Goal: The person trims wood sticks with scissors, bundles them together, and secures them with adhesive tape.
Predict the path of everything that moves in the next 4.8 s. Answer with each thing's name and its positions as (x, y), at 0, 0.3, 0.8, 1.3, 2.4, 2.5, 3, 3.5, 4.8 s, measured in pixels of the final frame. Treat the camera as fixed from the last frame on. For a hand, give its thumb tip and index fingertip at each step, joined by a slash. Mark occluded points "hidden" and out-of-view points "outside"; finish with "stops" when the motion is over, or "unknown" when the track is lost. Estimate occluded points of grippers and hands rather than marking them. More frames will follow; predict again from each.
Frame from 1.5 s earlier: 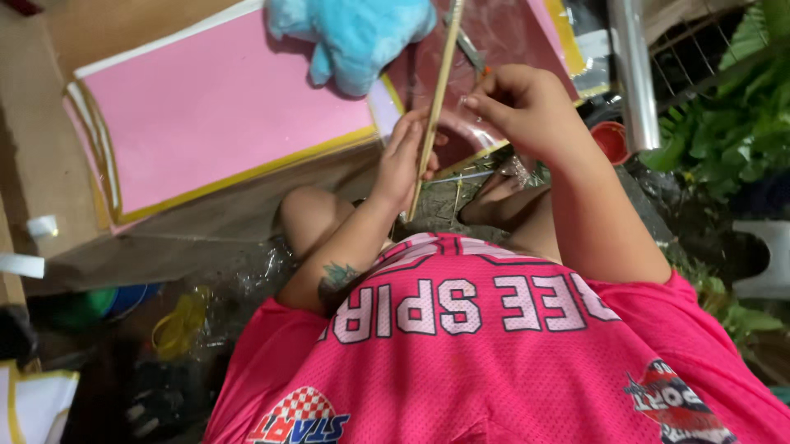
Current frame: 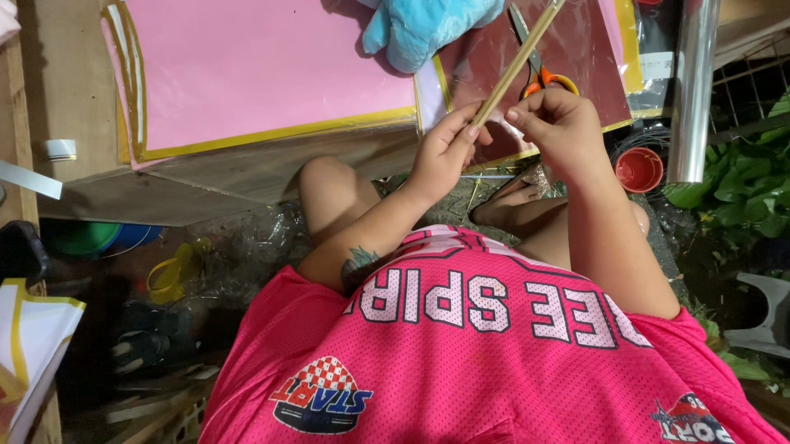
bundle of wooden sticks: (509, 78) (521, 86) (517, 107) (533, 100) (554, 114) (556, 116) (555, 114) (549, 78) (518, 9)
left hand: (474, 126)/(485, 103) (474, 135)/(494, 117) (486, 136)/(500, 131) (489, 152)/(493, 143) (499, 166)/(516, 166) (500, 173)/(518, 178) (501, 171)/(529, 189) (510, 133)/(531, 125) (472, 86)/(482, 81)
right hand: (510, 112)/(515, 111) (503, 115)/(511, 106) (511, 115)/(519, 123) (521, 124)/(535, 121) (527, 136)/(533, 108) (535, 144)/(528, 111) (549, 135)/(537, 123) (526, 107)/(537, 107) outside

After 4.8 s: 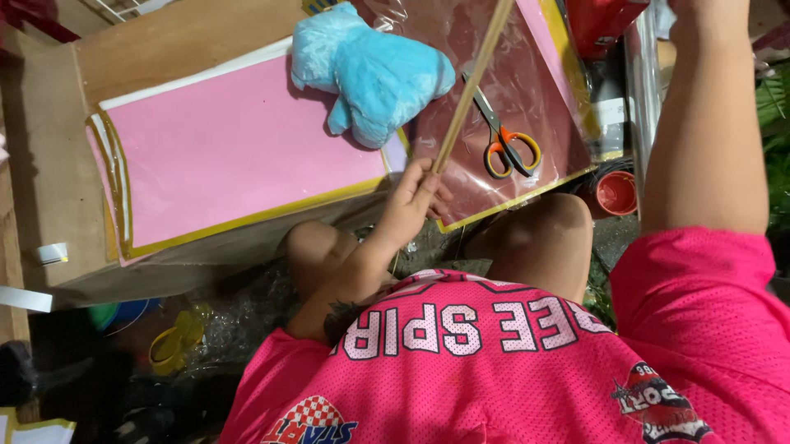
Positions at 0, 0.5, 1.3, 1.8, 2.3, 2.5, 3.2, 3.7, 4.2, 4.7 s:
bundle of wooden sticks: (464, 105) (453, 109) (446, 135) (452, 151) (456, 156) (457, 157) (500, 161) (487, 166) (500, 172) (497, 180)
left hand: (433, 175)/(442, 167) (428, 184)/(435, 172) (437, 181)/(434, 166) (428, 193)/(439, 162) (433, 181)/(437, 166) (430, 183)/(423, 164) (450, 212)/(453, 191) (442, 215)/(439, 185) (460, 230)/(447, 207) (450, 227)/(463, 226)
right hand: outside (632, 34)/(630, 43) (490, 157)/(493, 158) (452, 180)/(457, 177) (463, 183)/(468, 185) (455, 188)/(464, 186) (452, 206)/(455, 182) (449, 214)/(455, 193) (461, 205)/(480, 202) (462, 225)/(473, 204)

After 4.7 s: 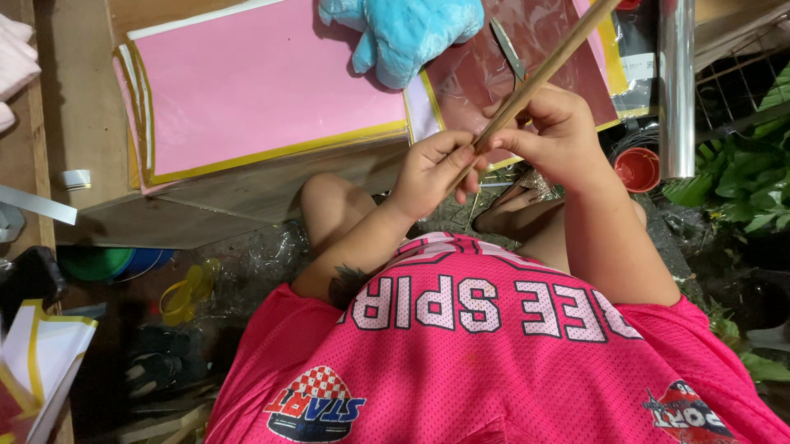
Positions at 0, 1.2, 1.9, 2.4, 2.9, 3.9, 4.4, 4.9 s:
bundle of wooden sticks: (525, 95) (538, 101) (501, 48) (507, 46) (499, 64) (478, 75) (481, 62) (479, 59)
left hand: (472, 147)/(485, 147) (482, 158)/(504, 164) (507, 51)/(518, 36) (504, 55)/(524, 44) (495, 66)/(499, 38) (478, 84)/(481, 46) (475, 80)/(482, 46) (474, 81)/(476, 50)
right hand: (485, 141)/(498, 121) (502, 161)/(496, 145) (590, 30)/(588, 16) outside unknown

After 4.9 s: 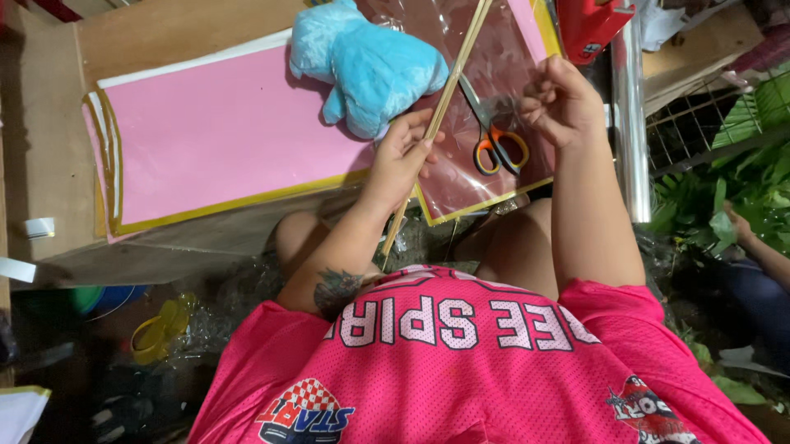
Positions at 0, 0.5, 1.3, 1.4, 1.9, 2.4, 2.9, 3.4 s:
bundle of wooden sticks: (436, 123) (440, 146) (431, 157) (441, 163) (444, 179) (467, 168) (482, 173) (486, 180)
left hand: (432, 144)/(433, 115) (435, 163)/(419, 123) (428, 168)/(435, 138) (436, 177)/(447, 148) (435, 189)/(426, 134) (446, 199)/(447, 180) (454, 209)/(463, 189) (447, 217)/(473, 222)
right hand: (548, 63)/(552, 76) (449, 113)/(456, 119) (455, 152)/(464, 154) (453, 157)/(461, 156) (456, 172)/(450, 154) (458, 174)/(475, 170) (462, 187)/(470, 177) (475, 211)/(460, 182)

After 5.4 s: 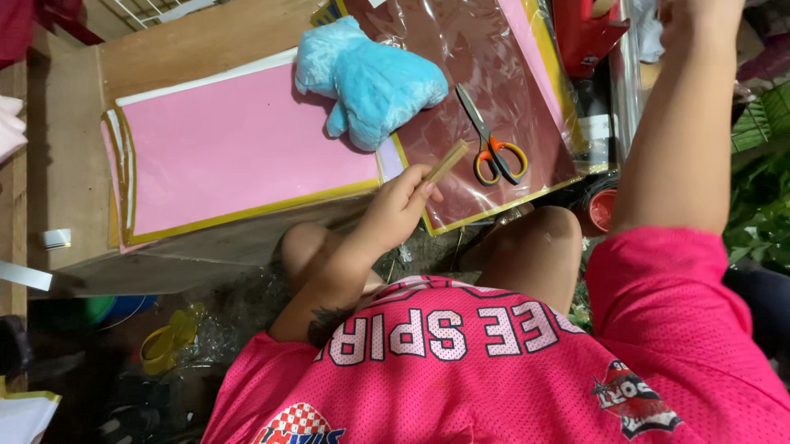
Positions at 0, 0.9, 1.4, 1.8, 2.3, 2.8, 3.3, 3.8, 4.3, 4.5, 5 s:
bundle of wooden sticks: (426, 180) (419, 184) (419, 181) (413, 185) (413, 182) (421, 183) (402, 180) (417, 192) (426, 186) (416, 221) (437, 207)
left hand: (430, 186)/(439, 182) (427, 185)/(434, 169) (429, 181)/(429, 161) (425, 187)/(394, 144) (420, 182)/(418, 154) (420, 187)/(431, 165) (413, 180)/(392, 135) (430, 191)/(416, 151) (427, 186)/(435, 172) (426, 190)/(443, 184) (447, 216)/(440, 198)

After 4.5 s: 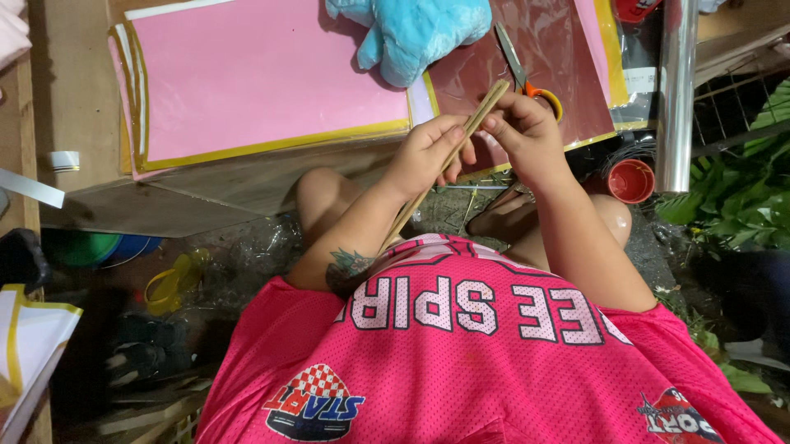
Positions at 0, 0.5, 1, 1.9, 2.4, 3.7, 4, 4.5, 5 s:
bundle of wooden sticks: (447, 160) (471, 146) (471, 167) (485, 156) (378, 94) (435, 106) (466, 135) (492, 146) (503, 146)
orange-handled scissors: (522, 80) (522, 80) (522, 80) (522, 80) (524, 84) (519, 172) (537, 154) (550, 147) (546, 149)
left hand: (461, 126)/(479, 122) (482, 155)/(475, 137) (477, 156)/(496, 155) (480, 169)/(490, 153) (394, 103)/(384, 88) (395, 98)/(395, 112) (435, 132)/(423, 134) (456, 153)/(459, 149) (499, 158)/(500, 123)
right hand: (477, 116)/(478, 102) (491, 120)/(505, 125) (500, 141)/(513, 117) (507, 144)/(503, 132) (518, 114)/(539, 97) (491, 203)/(504, 192) (511, 171)/(509, 173) (516, 162)/(523, 171) (502, 173)/(528, 167)

